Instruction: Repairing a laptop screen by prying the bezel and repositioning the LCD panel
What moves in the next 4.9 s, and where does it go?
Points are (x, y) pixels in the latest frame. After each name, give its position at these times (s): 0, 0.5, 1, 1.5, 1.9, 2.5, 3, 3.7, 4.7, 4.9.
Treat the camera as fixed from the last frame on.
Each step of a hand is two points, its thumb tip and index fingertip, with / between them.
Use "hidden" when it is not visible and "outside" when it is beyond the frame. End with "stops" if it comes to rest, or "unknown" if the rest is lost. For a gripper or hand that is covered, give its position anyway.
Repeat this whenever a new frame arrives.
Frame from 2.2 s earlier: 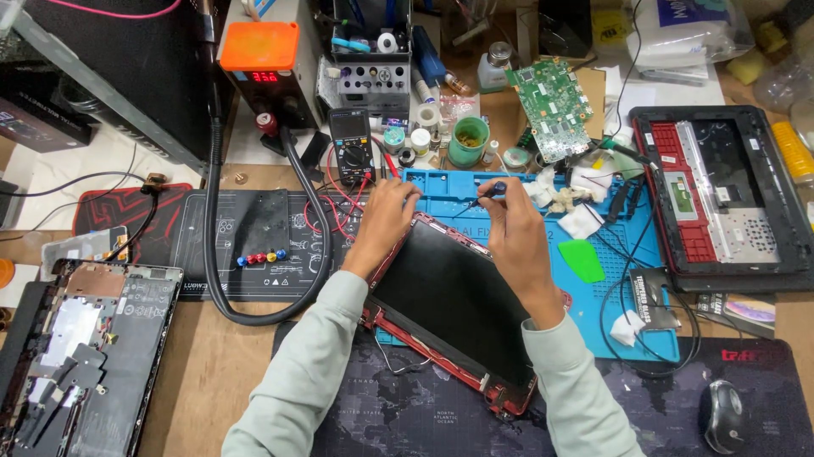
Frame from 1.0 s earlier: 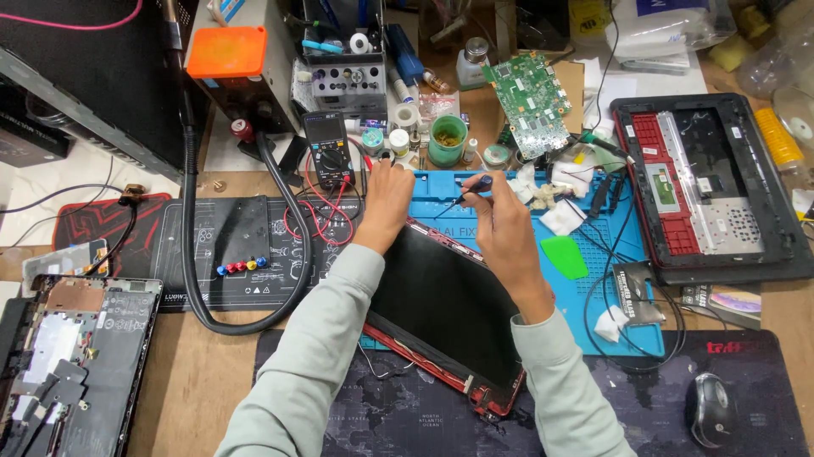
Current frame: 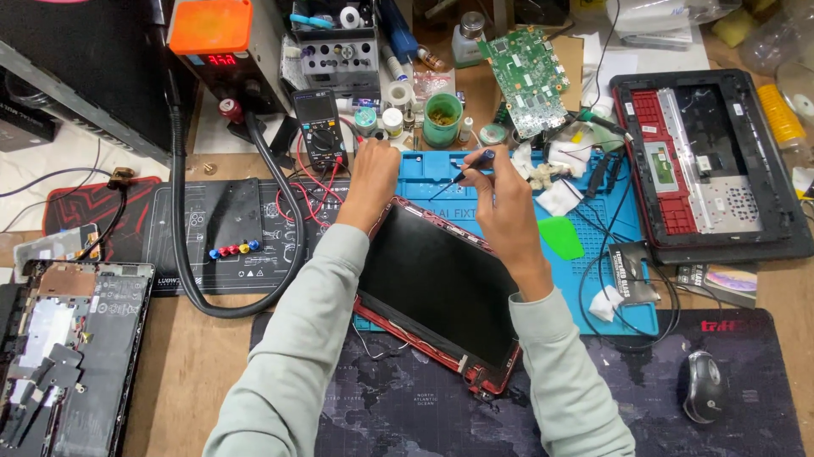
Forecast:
dark precision screwdriver: (468, 166) (466, 172) (539, 215) (487, 222) (504, 223) (603, 273) (610, 276) (599, 273) stops
left hand: (386, 163)/(390, 169) (399, 172)/(397, 174) (364, 221)/(369, 220) (369, 243)/(377, 231) (393, 268)/(388, 240) (524, 295)/(532, 278) (539, 293)/(543, 285) (546, 288)/(543, 285) (536, 290)/(543, 280) (535, 290)/(544, 282)
right hand: (471, 167)/(467, 163) (459, 174)/(461, 165) (531, 203)/(530, 192) (490, 215)/(527, 179) (511, 214)/(549, 189) (605, 270)/(643, 254) (615, 273)/(649, 258) (588, 269)/(633, 260) (616, 269)/(646, 257) (610, 268)/(638, 256)

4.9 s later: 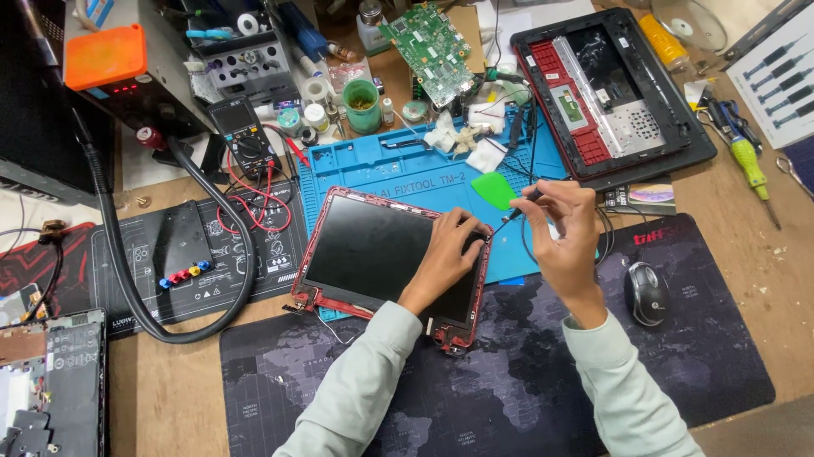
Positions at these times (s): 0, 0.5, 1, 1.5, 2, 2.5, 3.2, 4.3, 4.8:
dark precision screwdriver: (519, 209) (505, 207) (500, 205) (512, 207) (514, 207) (513, 205) (506, 206) (512, 207) (521, 205)
right hand: (524, 200)/(543, 182) (501, 198)/(513, 183) (505, 198)/(488, 201) (523, 216)/(507, 210) (522, 214)/(510, 207) (522, 210)/(514, 202) (511, 208)/(501, 193) (505, 215)/(505, 197) (515, 218)/(525, 180)

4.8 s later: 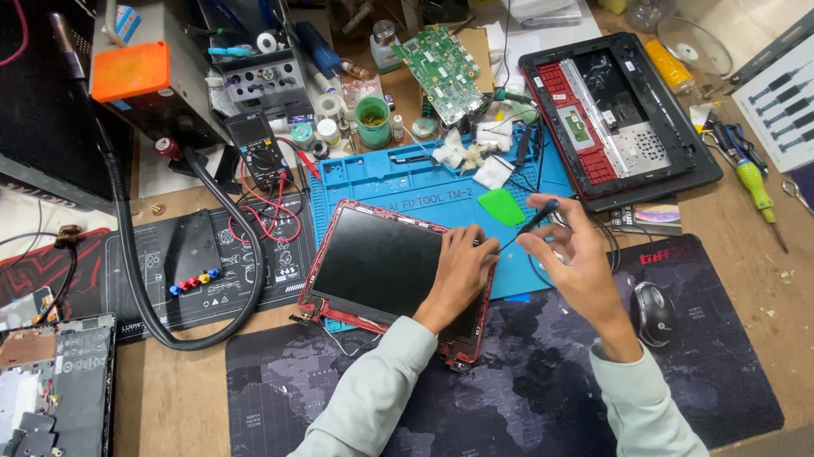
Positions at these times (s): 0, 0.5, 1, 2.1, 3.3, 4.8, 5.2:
dark precision screwdriver: (530, 223) (528, 224) (525, 228) (515, 223) (522, 225) (522, 229) (516, 233)
black computer mouse: (653, 314) (645, 297) (646, 304) (655, 304) (660, 313) stops
right hand: (525, 237)/(535, 199) (617, 285)/(647, 266) (637, 303)/(649, 284) (642, 301)/(659, 288) (580, 279)/(588, 268) (515, 234)/(539, 214) (524, 225)/(538, 206)

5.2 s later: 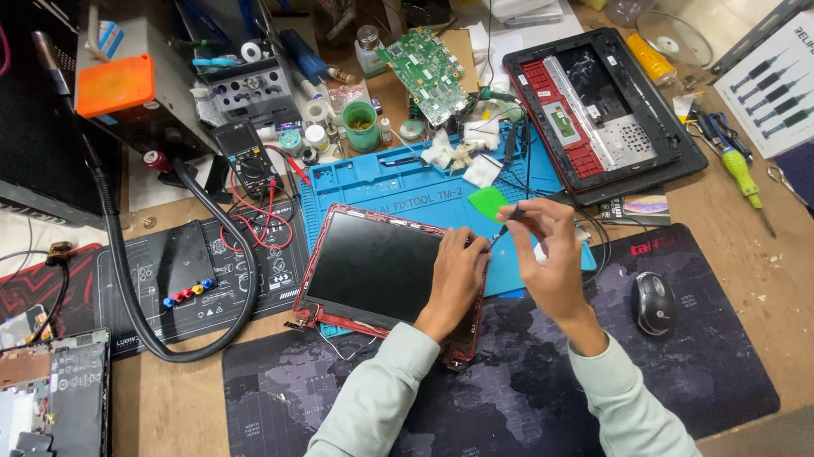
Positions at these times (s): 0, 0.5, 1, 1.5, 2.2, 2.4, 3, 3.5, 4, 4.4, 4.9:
dark precision screwdriver: (502, 230) (516, 224) (472, 196) (458, 203) (451, 215) (454, 215) (517, 235) (578, 263) (579, 261) (577, 261) (551, 252)
left hand: (492, 254)/(487, 251) (491, 251)/(481, 250) (390, 211)/(389, 215) (329, 191)/(323, 193) (326, 194)/(335, 185) (348, 195)/(361, 190) (494, 248)/(489, 245) (561, 275)/(548, 274) (560, 275)/(551, 273) (557, 274)/(545, 275) (533, 267)/(523, 267)
right hand: (510, 222)/(523, 202) (523, 221)/(551, 200) (483, 193)/(520, 181) (465, 200)/(496, 179) (462, 213)/(490, 190) (463, 212)/(495, 193) (533, 252)/(568, 233) (624, 299)/(640, 274) (633, 297)/(646, 278) (628, 296)/(648, 277) (585, 274)/(614, 249)

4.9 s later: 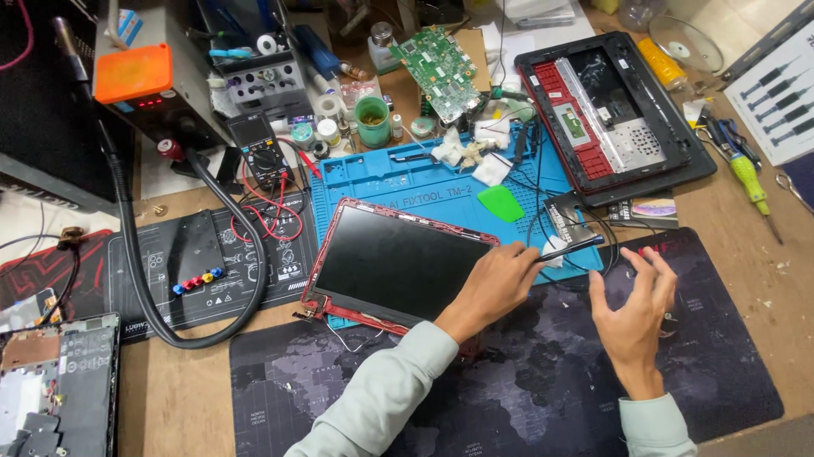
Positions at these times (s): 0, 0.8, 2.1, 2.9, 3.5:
dark precision screwdriver: (562, 251) (470, 216) (379, 155) (387, 143) (384, 143)
left hand: (544, 266)/(533, 266) (453, 234)/(458, 229) (323, 197)/(322, 188) (331, 171)/(330, 165) (317, 174)/(327, 159)
right hand: (595, 275)/(625, 251) (477, 220)/(479, 204) (379, 156)/(375, 144) (385, 146)/(383, 136) (380, 148)/(379, 139)

